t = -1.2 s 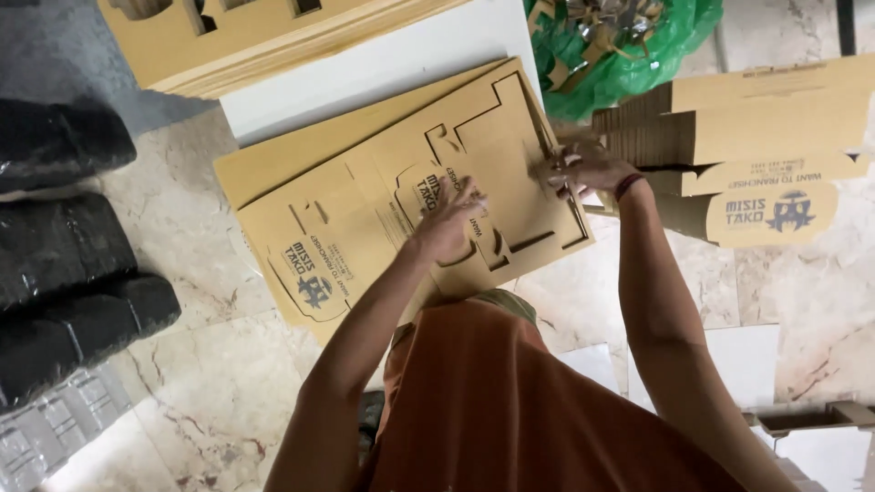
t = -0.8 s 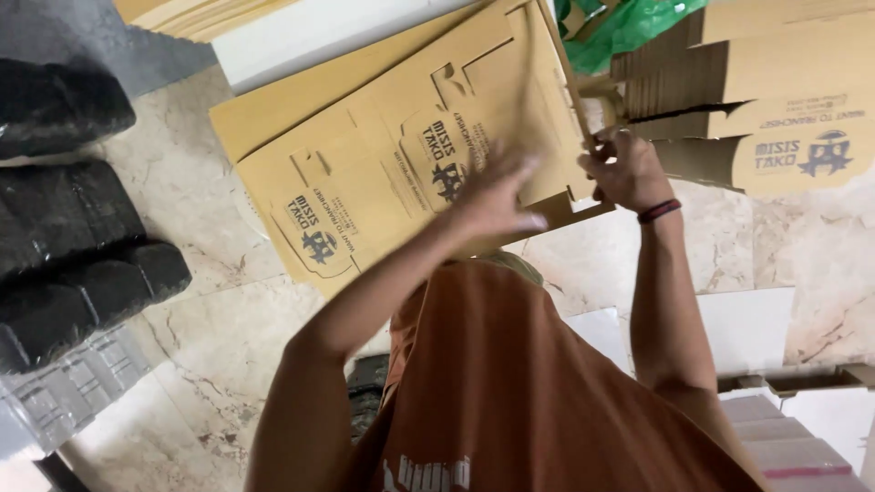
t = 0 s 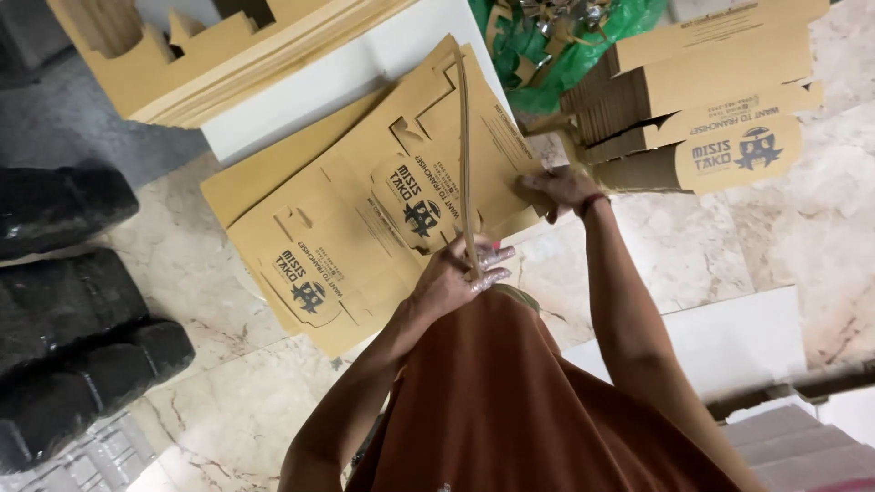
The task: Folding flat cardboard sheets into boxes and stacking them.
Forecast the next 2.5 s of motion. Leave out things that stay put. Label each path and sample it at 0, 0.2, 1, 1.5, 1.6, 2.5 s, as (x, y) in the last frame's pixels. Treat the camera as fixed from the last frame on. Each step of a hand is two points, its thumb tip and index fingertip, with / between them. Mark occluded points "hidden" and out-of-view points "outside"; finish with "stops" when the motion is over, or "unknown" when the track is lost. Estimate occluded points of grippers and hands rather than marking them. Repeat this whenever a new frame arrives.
die-cut printed cardboard box blank: (468, 183) (466, 169) (481, 160) (535, 158) (560, 159) (415, 223)
large printed cardboard sheet with cutout border: (369, 225) (362, 230) (334, 228) (310, 225) (307, 226) (326, 222)
left hand: (506, 276)/(488, 250) (498, 287)/(481, 264) (452, 296)/(439, 276) (438, 276)/(412, 263) (461, 267)/(462, 224) (380, 230)/(380, 230)
right hand: (516, 180)/(523, 181) (522, 175)/(531, 179) (546, 194)/(549, 201) (593, 188)/(598, 208) (622, 191)/(611, 211) (497, 239)/(498, 234)

